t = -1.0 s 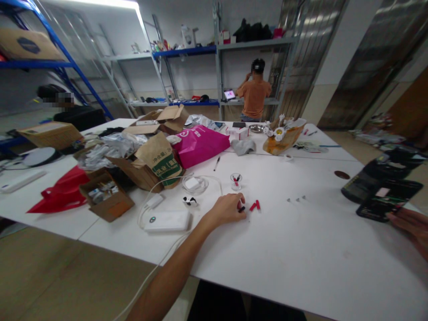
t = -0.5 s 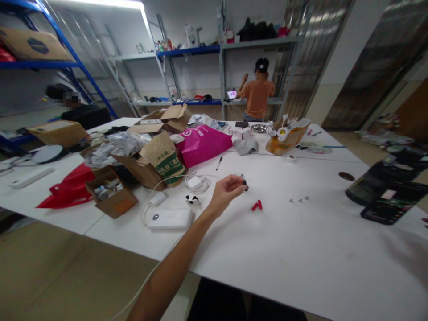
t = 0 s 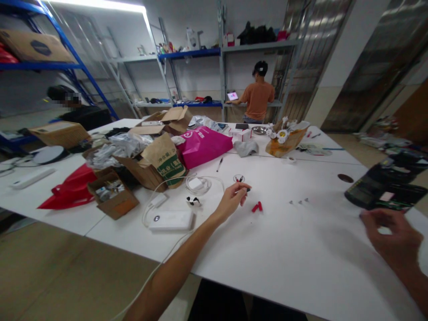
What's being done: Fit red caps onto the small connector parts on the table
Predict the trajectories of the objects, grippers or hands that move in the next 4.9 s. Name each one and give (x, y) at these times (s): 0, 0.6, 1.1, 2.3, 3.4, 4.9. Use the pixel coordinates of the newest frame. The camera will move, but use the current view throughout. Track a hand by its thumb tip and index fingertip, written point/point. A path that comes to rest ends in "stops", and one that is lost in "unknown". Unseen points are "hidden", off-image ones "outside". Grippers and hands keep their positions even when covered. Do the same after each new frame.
black tube cap: (246, 189) (256, 200) (262, 204) (263, 211) (266, 211) (241, 177)
small metal connector: (291, 202) (287, 201) (268, 205) (271, 213) hidden hidden
left hand: (249, 188)/(252, 189) (261, 204)/(258, 201) (264, 209)/(265, 204) (265, 213)/(268, 210) (266, 214)/(268, 210) (255, 212)/(253, 209)

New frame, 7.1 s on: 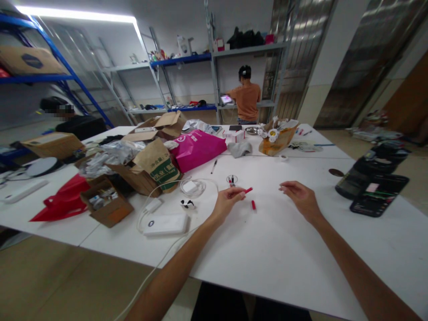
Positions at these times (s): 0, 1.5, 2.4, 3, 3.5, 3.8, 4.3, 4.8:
red tube cap: (248, 191) (255, 200) (257, 200) (257, 202) (255, 201) (256, 202) (271, 185) (234, 178)
small metal connector: (280, 187) (261, 200) hidden hidden hidden hidden hidden hidden
left hand: (246, 193)/(247, 192) (254, 202)/(253, 200) (253, 201)/(254, 200) (253, 201)/(254, 200) (252, 201)/(254, 200) (253, 201)/(254, 201) (247, 194)/(246, 192) (256, 215)/(259, 212)
right hand: (281, 189)/(282, 186) (261, 203)/(262, 202) (260, 203)/(260, 206) (261, 202)/(262, 207) (261, 204)/(262, 205) (261, 203)/(262, 207) (277, 192)/(278, 188) (237, 177)/(237, 177)

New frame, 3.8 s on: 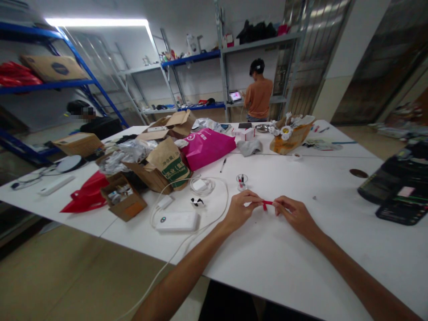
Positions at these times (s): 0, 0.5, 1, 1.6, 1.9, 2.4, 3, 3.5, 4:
red tube cap: (267, 202) (284, 185) (245, 177) hidden hidden hidden hidden hidden hidden
red tube cap: (265, 208) (265, 208) (263, 205) (256, 207) (254, 203) (255, 193) (255, 190) (257, 193) (260, 196)
small metal connector: (314, 198) (314, 198) (314, 198) (314, 198) (314, 198) (312, 194) (308, 189) (306, 189) (266, 194)
left hand: (265, 202)/(266, 202) (258, 194)/(257, 192) (268, 216)/(271, 213) (259, 209)/(261, 207) (253, 208)/(257, 200) (253, 196)/(256, 192) (255, 193)/(255, 190) (258, 195)/(258, 193) (261, 199)/(262, 196)
right hand: (274, 203)/(274, 208) (291, 193)/(292, 189) (248, 176)/(248, 176) (271, 173)/(271, 171) (317, 187)/(319, 182) (311, 196)/(313, 196) (309, 192)/(311, 188) (305, 191)/(308, 189) (268, 199)/(268, 195)

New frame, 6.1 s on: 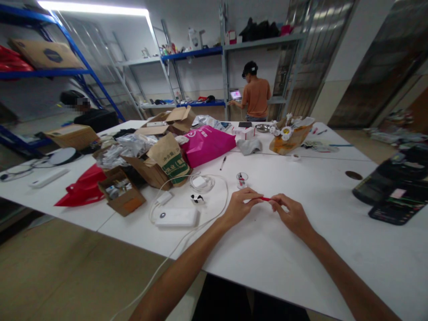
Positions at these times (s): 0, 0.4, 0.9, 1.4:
red tube cap: (265, 199) (267, 201) (258, 184) (245, 175)
left hand: (264, 201)/(267, 197) (264, 204)/(268, 199) (252, 190)/(251, 179) (217, 169)/(221, 170)
right hand: (271, 202)/(271, 205) (272, 198)/(277, 214) (264, 183)/(266, 194) (249, 174)/(247, 175)

